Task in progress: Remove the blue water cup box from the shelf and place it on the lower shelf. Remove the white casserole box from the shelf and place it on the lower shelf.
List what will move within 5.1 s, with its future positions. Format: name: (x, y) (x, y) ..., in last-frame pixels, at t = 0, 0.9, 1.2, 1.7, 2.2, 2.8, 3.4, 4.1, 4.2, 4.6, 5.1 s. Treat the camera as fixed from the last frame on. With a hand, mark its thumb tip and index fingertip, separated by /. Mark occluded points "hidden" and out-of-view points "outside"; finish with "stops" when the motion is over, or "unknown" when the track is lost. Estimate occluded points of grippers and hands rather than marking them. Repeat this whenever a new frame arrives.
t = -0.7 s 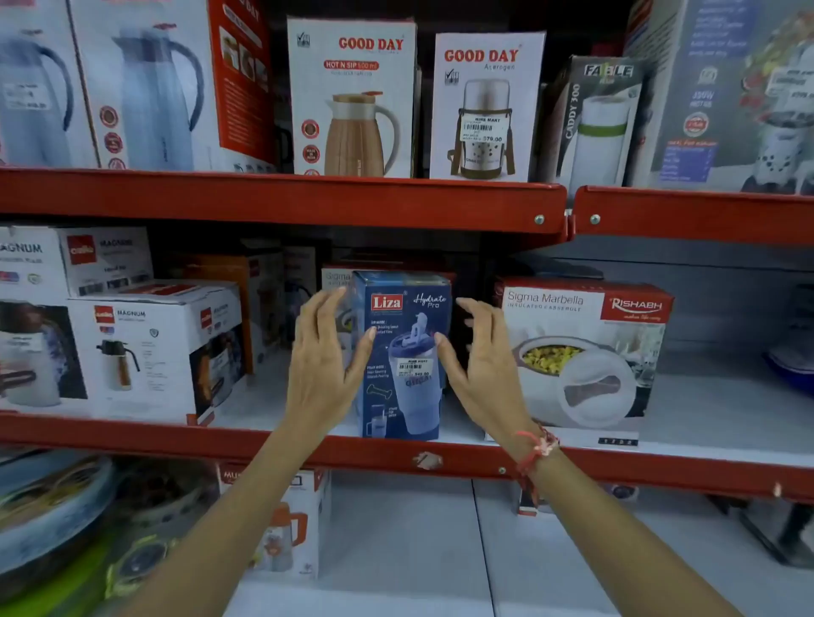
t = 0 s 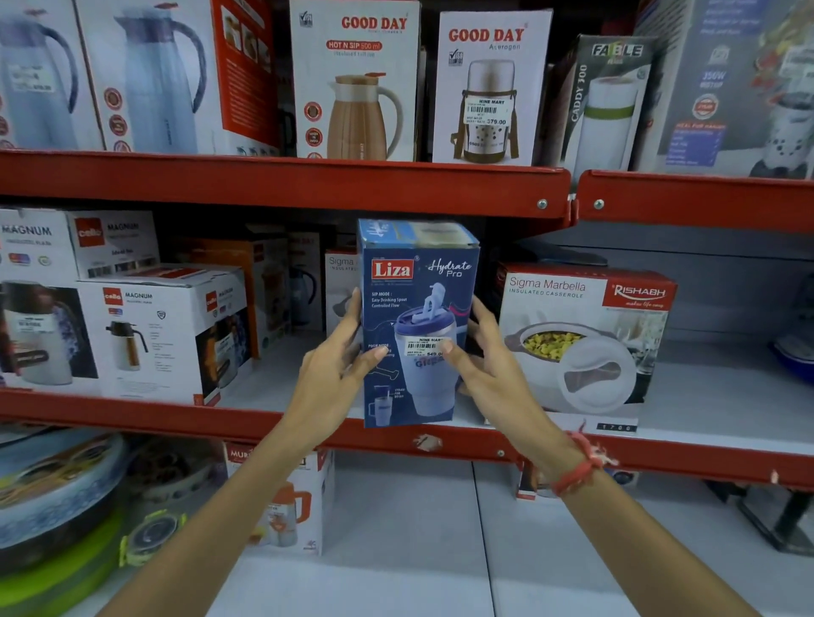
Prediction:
blue Liza water cup box: (416, 327) (449, 566) (459, 569) (464, 561) stops
white and red Rishabh casserole box: (581, 350) (581, 350) (581, 350) (581, 350) (581, 350) (507, 337) (457, 357) (392, 331) (386, 327) (380, 337) (377, 335)
left hand: (387, 349)/(365, 288) (413, 615)/(406, 534) (430, 604)/(419, 534) (409, 596)/(412, 529) (490, 360)/(472, 328) (447, 360)/(440, 335) (335, 409)/(348, 356) (318, 367)/(316, 332) (316, 361)/(311, 329) (316, 361)/(315, 334) (317, 382)/(291, 348)
right hand: (438, 341)/(456, 288) (482, 602)/(493, 541) (485, 610)/(498, 562) (532, 564)/(512, 522) (605, 357)/(655, 333) (574, 356)/(588, 329) (585, 406)/(610, 344) (467, 357)/(489, 324) (456, 356)/(473, 322) (441, 365)/(460, 340) (474, 394)/(486, 371)

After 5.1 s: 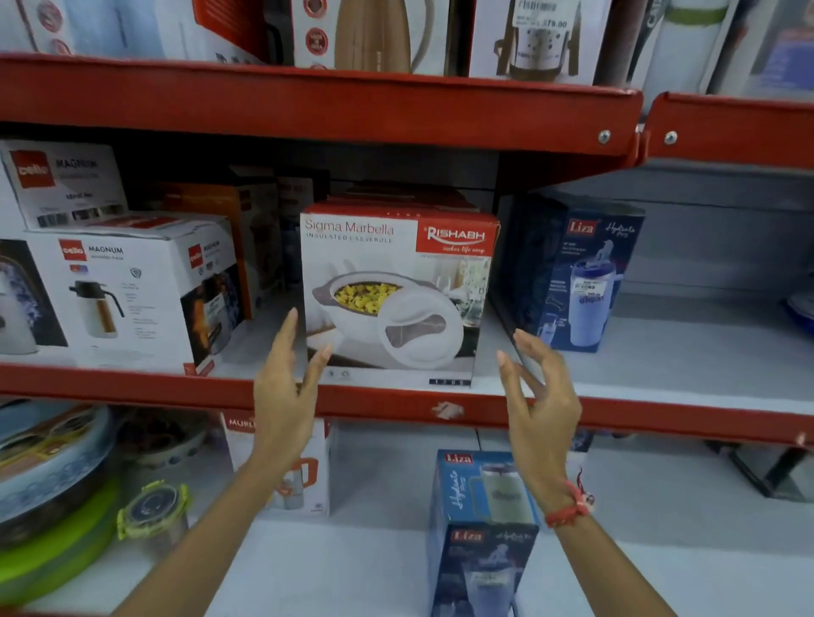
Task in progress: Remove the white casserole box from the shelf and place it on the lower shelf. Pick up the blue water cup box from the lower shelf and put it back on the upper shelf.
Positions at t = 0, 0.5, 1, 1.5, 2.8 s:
blue Liza water cup box: (481, 541) (481, 541) (482, 546) (562, 416) (620, 307)
left hand: (327, 349)/(294, 310) (459, 585)/(418, 515) (441, 572)/(432, 513) (479, 423)/(483, 364) (597, 299)/(579, 289)
right hand: (505, 360)/(518, 334) (488, 584)/(522, 512) (515, 583)/(517, 507) (640, 445)/(618, 345) (651, 314)/(650, 290)

